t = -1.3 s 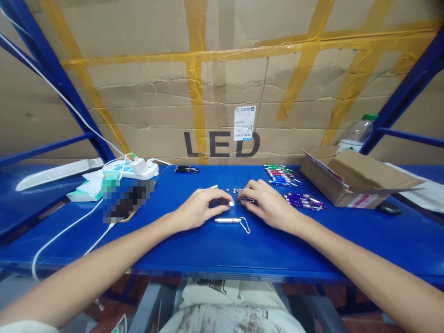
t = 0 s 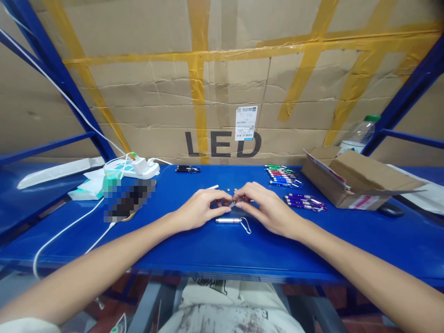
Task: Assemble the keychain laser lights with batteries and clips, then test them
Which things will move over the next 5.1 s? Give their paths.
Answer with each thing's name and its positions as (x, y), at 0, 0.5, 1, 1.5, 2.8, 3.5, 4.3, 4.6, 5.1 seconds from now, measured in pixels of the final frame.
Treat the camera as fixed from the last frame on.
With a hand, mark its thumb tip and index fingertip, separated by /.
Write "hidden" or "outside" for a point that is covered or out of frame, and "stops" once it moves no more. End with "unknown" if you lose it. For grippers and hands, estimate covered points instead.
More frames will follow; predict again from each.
metal keychain clip: hidden hidden hidden hidden hidden hidden (244, 201) (242, 201) (240, 193)
right hand: (239, 202)/(235, 203) (241, 201)/(234, 202) (250, 196)/(246, 199) (242, 193)/(242, 195) (240, 203)/(240, 205) (236, 200)/(238, 204) (245, 196)/(247, 196) (245, 200)/(247, 203) (245, 192)/(244, 193)

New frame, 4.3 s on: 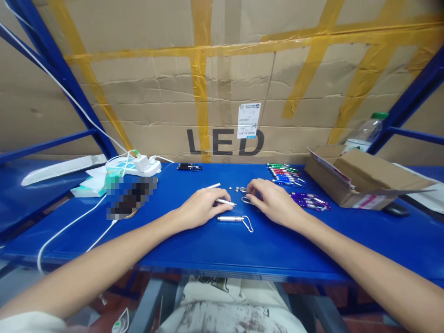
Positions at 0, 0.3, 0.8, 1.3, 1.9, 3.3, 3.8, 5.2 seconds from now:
silver laser light body: (225, 202) (226, 199) (226, 197) (226, 197) (225, 197) (227, 196) (225, 200) (230, 212)
silver laser light body: (213, 186) (213, 186) hidden hidden hidden hidden hidden (226, 191)
metal keychain clip: (246, 200) (244, 200) (243, 191) (241, 194) (240, 192) (242, 192) (242, 197) (249, 216)
left hand: (234, 206)/(231, 205) (230, 202)/(233, 200) (231, 201)/(233, 196) (233, 199)/(234, 194) (232, 200)/(234, 196) (233, 198)/(234, 194) (231, 201)/(230, 199) (225, 193)/(227, 191)
right hand: (247, 194)/(249, 195) (247, 199)/(249, 201) (248, 191)/(246, 192) (244, 192)/(244, 197) (242, 197)/(241, 194) (241, 198)/(234, 196) (245, 200)/(235, 199) (248, 197)/(244, 201)

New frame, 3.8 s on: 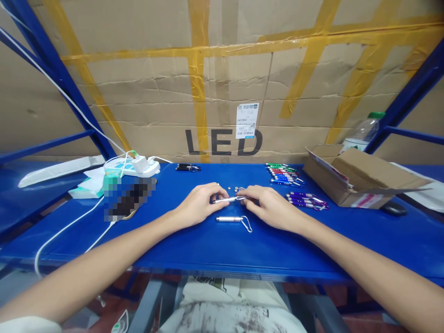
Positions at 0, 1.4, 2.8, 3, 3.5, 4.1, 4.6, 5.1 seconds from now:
silver laser light body: (223, 200) (227, 213) stops
silver laser light body: hidden (224, 192) (229, 199) (230, 201) (232, 204) (231, 201) (226, 199) (223, 188)
metal keychain clip: (241, 197) (247, 216) stops
left hand: (230, 201)/(228, 199) (223, 194)/(225, 192) (229, 204)/(230, 199) (230, 206)/(232, 201) (234, 209)/(234, 205) (231, 205)/(235, 201) (224, 197)/(229, 197) (224, 190)/(226, 186)
right hand: (244, 200)/(234, 199) (246, 197)/(243, 201) (241, 197)/(239, 195) (236, 203)/(237, 199) (236, 206)/(241, 205) (244, 192)/(233, 190) (243, 198)/(235, 199) (239, 205)/(238, 208)

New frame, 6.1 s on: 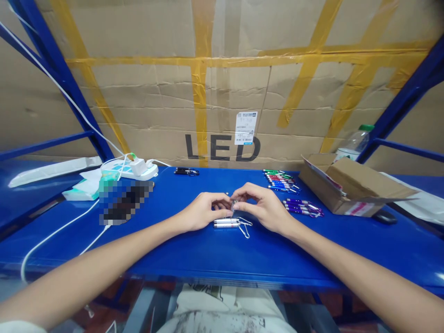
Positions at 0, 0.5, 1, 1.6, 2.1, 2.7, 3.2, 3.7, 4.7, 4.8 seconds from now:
silver laser light body: (231, 206) (230, 208) (229, 204) (220, 194) (224, 198) (228, 204) stops
left hand: (234, 213)/(235, 210) (236, 213)/(235, 211) (231, 209)/(232, 206) (224, 200)/(224, 195) (227, 204)/(227, 201) (231, 210)/(231, 206) (229, 207)/(231, 204) (226, 205)/(228, 202) (230, 207)/(229, 204) (229, 207)/(229, 203)
right hand: (234, 205)/(233, 201) (229, 208)/(237, 203) (238, 192)/(236, 196) (236, 200)/(228, 199) (238, 200)/(237, 204) (232, 202)/(235, 201) (241, 191)/(235, 192) (240, 197)/(232, 198) (237, 200)/(227, 195) (236, 201)/(227, 199)

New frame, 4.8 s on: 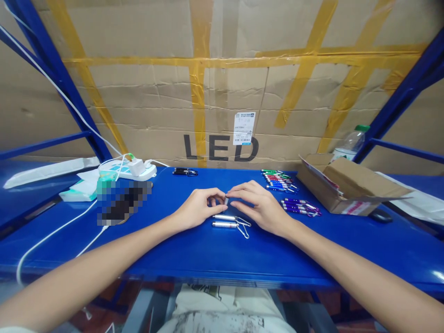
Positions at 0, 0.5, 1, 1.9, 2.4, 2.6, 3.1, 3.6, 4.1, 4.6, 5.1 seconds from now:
silver laser light body: (225, 202) (225, 198) (224, 199) (226, 201) (226, 203) (226, 202) (226, 203) (223, 203) (222, 201) (223, 201) (217, 193)
left hand: (228, 207)/(227, 203) (225, 204)/(228, 200) (226, 203)/(228, 199) (228, 200)/(229, 205) (228, 202)/(230, 206) (227, 202)/(230, 204) (228, 203)/(229, 206) (228, 206)/(228, 205) (227, 202)/(226, 203) (227, 203)/(224, 204) (223, 193)/(221, 194)
right hand: (235, 202)/(225, 199) (245, 194)/(235, 191) (240, 192)/(238, 195) (238, 197)/(236, 201) (241, 199)/(236, 205) (240, 199)/(237, 204) (236, 199)/(236, 202) (233, 202)/(234, 199) (231, 202)/(236, 202) (232, 201)/(234, 206) (243, 196)/(243, 198)

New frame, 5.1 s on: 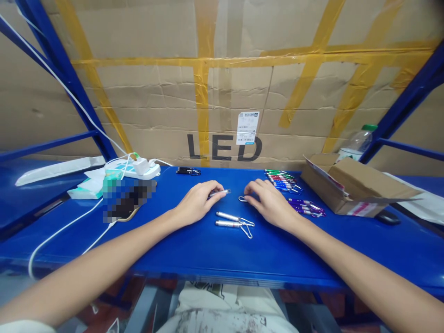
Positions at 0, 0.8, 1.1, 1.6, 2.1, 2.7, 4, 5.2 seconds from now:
silver laser light body: (221, 192) (224, 196) (224, 196) (225, 199) (223, 195) (222, 195) (226, 205) (224, 206)
silver keychain laser with clip: (230, 224) (230, 224) (230, 224) (230, 224) (230, 224) (230, 224) (230, 223) (229, 214)
metal keychain clip: (243, 198) (238, 195) (238, 197) (238, 198) (236, 195) (237, 195) (242, 207) (241, 207)
left hand: (227, 193)/(225, 193) (230, 198)/(228, 198) (230, 198)/(229, 198) (231, 203)/(231, 199) (230, 198)/(228, 195) (225, 196)/(227, 194) (233, 232)/(233, 204) (230, 215)/(230, 207)
right hand: (246, 196)/(246, 197) (240, 197)/(232, 197) (236, 203)/(231, 203) (238, 201)/(238, 212) (237, 200)/(236, 209) (241, 196)/(232, 195) (246, 200)/(241, 203) (246, 197)/(239, 203)

